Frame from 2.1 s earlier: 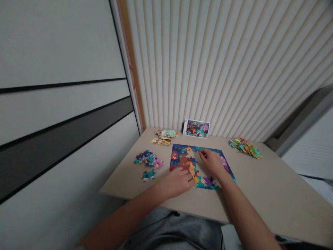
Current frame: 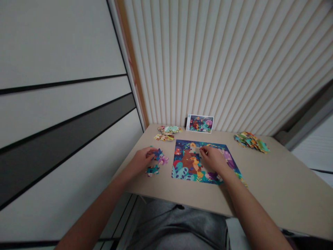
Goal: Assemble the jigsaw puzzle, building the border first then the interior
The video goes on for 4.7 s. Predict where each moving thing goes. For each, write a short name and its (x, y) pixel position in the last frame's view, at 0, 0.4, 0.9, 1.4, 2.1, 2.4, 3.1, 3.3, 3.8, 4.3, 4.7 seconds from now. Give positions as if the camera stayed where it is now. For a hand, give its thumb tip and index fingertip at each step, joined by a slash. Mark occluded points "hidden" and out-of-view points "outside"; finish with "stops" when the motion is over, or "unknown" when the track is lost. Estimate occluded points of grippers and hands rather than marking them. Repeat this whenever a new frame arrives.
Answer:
dark blue puzzle piece: hidden hidden hidden hidden (154, 144) (162, 146) (184, 156) (187, 151) (194, 148) stops
turquoise and navy puzzle piece: hidden hidden hidden hidden (153, 152) (162, 154) (186, 165) (182, 161) (155, 151) (153, 148) (153, 148)
left hand: (155, 154)/(158, 151) (151, 173)/(154, 165) (149, 166)/(152, 163) (147, 154)/(149, 147) (153, 145)/(150, 150) (160, 147)/(159, 152) (183, 164)/(181, 161) (178, 160)/(177, 158) (152, 149)/(152, 146) (178, 154)/(179, 154) (188, 156)/(191, 156)
right hand: (201, 150)/(201, 153) (201, 151)/(201, 153) (201, 151)/(200, 153) (200, 151)/(200, 154) (201, 151)/(201, 154) (198, 150)/(196, 154) (187, 153)/(187, 156) (192, 148)/(191, 152) (199, 146)/(196, 144) stops

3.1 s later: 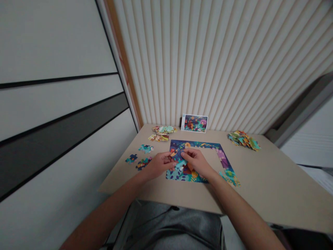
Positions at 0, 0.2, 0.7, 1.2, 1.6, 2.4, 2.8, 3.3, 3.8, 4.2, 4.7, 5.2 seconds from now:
dark blue puzzle piece: (178, 156) (181, 151) (189, 148) (188, 148) (188, 148) (191, 145) (200, 141) (199, 141) (189, 146) (188, 148) (185, 151) (177, 157)
turquoise and navy puzzle piece: (180, 165) (176, 162) (149, 152) (147, 150) stops
left hand: (177, 165)/(176, 162) (172, 161)/(171, 159) (146, 150)/(146, 147) (172, 154)/(174, 154) (183, 156)/(185, 156) (182, 156)/(184, 154) (183, 158)/(185, 158) (191, 181)/(190, 180) (150, 178)/(153, 174) (148, 172)/(150, 165) (153, 167)/(152, 157) (150, 167)/(150, 158)
right hand: (182, 153)/(181, 157) (186, 149)/(186, 152) (194, 146)/(190, 144) (191, 145)/(189, 143) (191, 146)/(189, 144) (195, 144)/(195, 143) (203, 138)/(204, 138) (203, 139)/(204, 140) (192, 144)/(193, 145) (191, 146)/(192, 146) (189, 148)/(189, 149) (181, 155)/(181, 155)

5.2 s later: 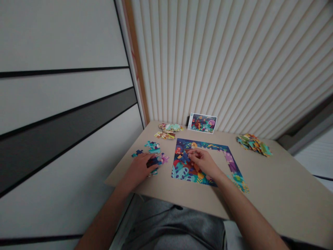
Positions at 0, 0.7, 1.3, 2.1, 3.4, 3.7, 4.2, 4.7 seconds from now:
dark blue puzzle piece: (184, 157) (183, 158) (176, 163) (173, 167) (168, 164) stops
teal and white puzzle piece: hidden (153, 170) (159, 182) (162, 184) stops
pink and teal puzzle piece: hidden hidden hidden (154, 184) (151, 174) stops
navy and purple puzzle piece: hidden hidden (144, 163) (144, 163) (144, 163) (142, 169) (142, 169) (136, 166)
left hand: (156, 164)/(156, 155) (150, 166)/(149, 159) (155, 193)/(158, 178) (158, 191)/(161, 186) (147, 182)/(152, 179) (137, 170)/(139, 164) (145, 176)/(141, 167) (137, 167)/(136, 160)
right hand: (188, 155)/(188, 155) (187, 156)/(187, 156) (180, 160)/(179, 159) (175, 163)/(174, 162) (173, 166)/(170, 161) (173, 168)/(168, 161) (170, 180)/(164, 175) (166, 194)/(161, 179)

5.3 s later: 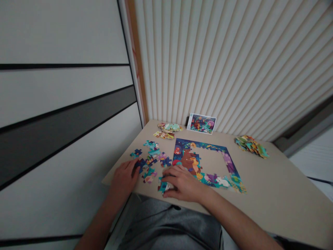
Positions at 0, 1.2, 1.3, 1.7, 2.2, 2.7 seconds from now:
teal and white puzzle piece: (165, 186) (195, 147) stops
right hand: (164, 199)/(162, 183) (197, 143)/(195, 142) (197, 144)/(194, 142) (194, 146)/(190, 141) stops

